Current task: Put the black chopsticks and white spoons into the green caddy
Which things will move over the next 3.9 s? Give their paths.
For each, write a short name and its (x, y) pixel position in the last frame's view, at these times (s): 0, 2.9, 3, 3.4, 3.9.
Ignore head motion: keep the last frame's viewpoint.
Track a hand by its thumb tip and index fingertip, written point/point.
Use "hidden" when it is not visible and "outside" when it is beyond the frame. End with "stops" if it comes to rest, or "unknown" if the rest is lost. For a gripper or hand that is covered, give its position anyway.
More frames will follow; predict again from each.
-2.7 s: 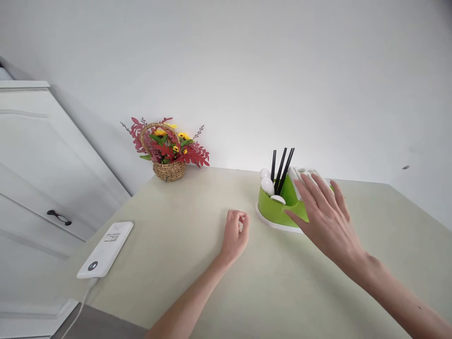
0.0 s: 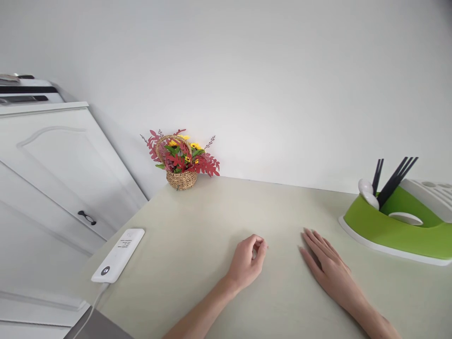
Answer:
green utensil caddy with white rack: (406, 224) (363, 221) (328, 220) (309, 223) (300, 224)
bunch of black chopsticks: (390, 185) (337, 183) (308, 184) (279, 189) (272, 192)
bunch of white spoons: (370, 197) (322, 197) (292, 197) (268, 201) (259, 203)
left hand: (267, 243)/(268, 252) (242, 224)/(245, 232) (242, 224)/(244, 231) stops
right hand: (303, 254)/(302, 231) (394, 232)/(397, 228) (361, 234)/(357, 224) (346, 239)/(352, 224) (332, 241)/(332, 223)

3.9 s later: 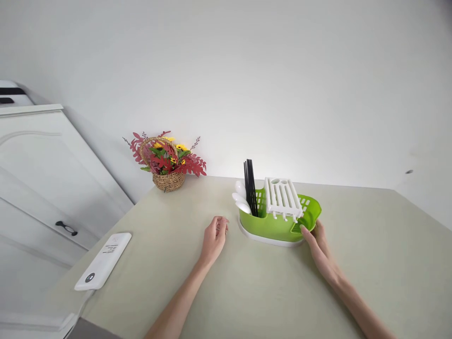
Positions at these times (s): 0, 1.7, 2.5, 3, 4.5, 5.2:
bunch of black chopsticks: (251, 187) (238, 167) (185, 224) (156, 254) (169, 263) (169, 263)
bunch of white spoons: (242, 199) (236, 203) (236, 203) (236, 203) (247, 192) (242, 191)
left hand: (226, 219)/(228, 225) (226, 130)/(230, 129) unknown

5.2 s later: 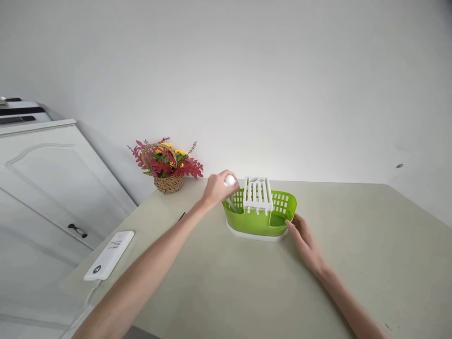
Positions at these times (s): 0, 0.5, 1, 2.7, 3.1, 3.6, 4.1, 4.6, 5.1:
green utensil caddy with white rack: (258, 212) (258, 212) (258, 212) (258, 212) (258, 212) (246, 203) (210, 193) (203, 194) (199, 196)
bunch of white spoons: (230, 189) (190, 213) (186, 245) (196, 244) stops
left hand: (235, 184)/(235, 180) (194, 191)/(193, 191) (204, 227)/(202, 225) (260, 209)/(257, 192) (278, 214)/(274, 190) (251, 199)/(256, 184) (207, 186)/(210, 173) (199, 191)/(201, 177) (196, 267)/(203, 257)

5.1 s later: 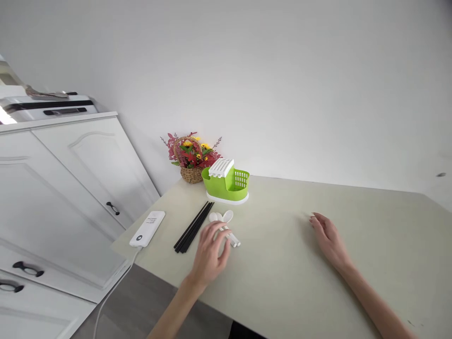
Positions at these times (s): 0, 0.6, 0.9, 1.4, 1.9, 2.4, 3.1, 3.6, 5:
bunch of black chopsticks: (194, 227) (194, 229) (196, 223) (198, 220) (194, 216) (211, 214) (271, 243) (271, 259) (271, 259)
left hand: (226, 241)/(233, 234) (191, 242)/(186, 231) (191, 237)/(187, 230) (193, 236)/(190, 227) (183, 237)/(187, 226) (207, 229)/(207, 231) (265, 259)/(264, 251) (269, 249)/(258, 245) (216, 233)/(207, 233)
right hand: (314, 220)/(312, 215) (315, 255)/(316, 238) (322, 287)/(325, 257) (325, 289)/(329, 259) (325, 288)/(328, 259) (324, 287)/(327, 260) (328, 282)/(331, 257) (328, 283)/(330, 261) (328, 286)/(331, 265)

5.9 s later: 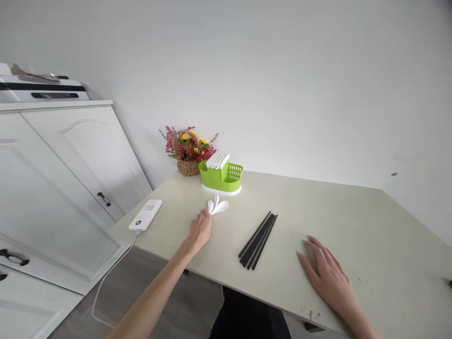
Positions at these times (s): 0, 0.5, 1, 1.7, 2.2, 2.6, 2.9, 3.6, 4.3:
bunch of white spoons: (214, 208) (232, 208) (278, 223) (287, 227) (295, 231) (294, 227) (299, 230) (296, 239) (299, 244)
left hand: (210, 217)/(209, 218) (230, 216)/(232, 224) (266, 242)/(270, 234) (287, 244)/(286, 241) (293, 244)/(291, 242) (288, 254)/(294, 240) (294, 258)/(298, 242) (298, 266)/(298, 250) (302, 268)/(303, 253)

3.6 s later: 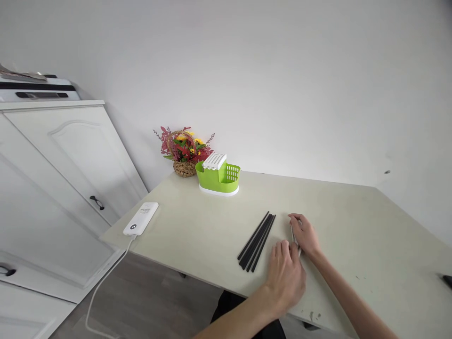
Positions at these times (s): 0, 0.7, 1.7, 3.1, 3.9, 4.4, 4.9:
green utensil caddy with white rack: (218, 176) (218, 176) (218, 176) (236, 179) (251, 180) (292, 189) (292, 192)
left hand: (298, 267)/(298, 251) (302, 269)/(303, 254) (296, 245)/(291, 228) (232, 184)/(238, 163) (241, 190)/(244, 174) (279, 192)/(286, 177) (242, 230)/(243, 230)
right hand: (292, 218)/(289, 217) (297, 219)/(292, 217) (330, 229)/(328, 227) (326, 231)/(324, 228) (325, 231)/(323, 229) (326, 229)/(324, 228) (325, 227)/(325, 217)

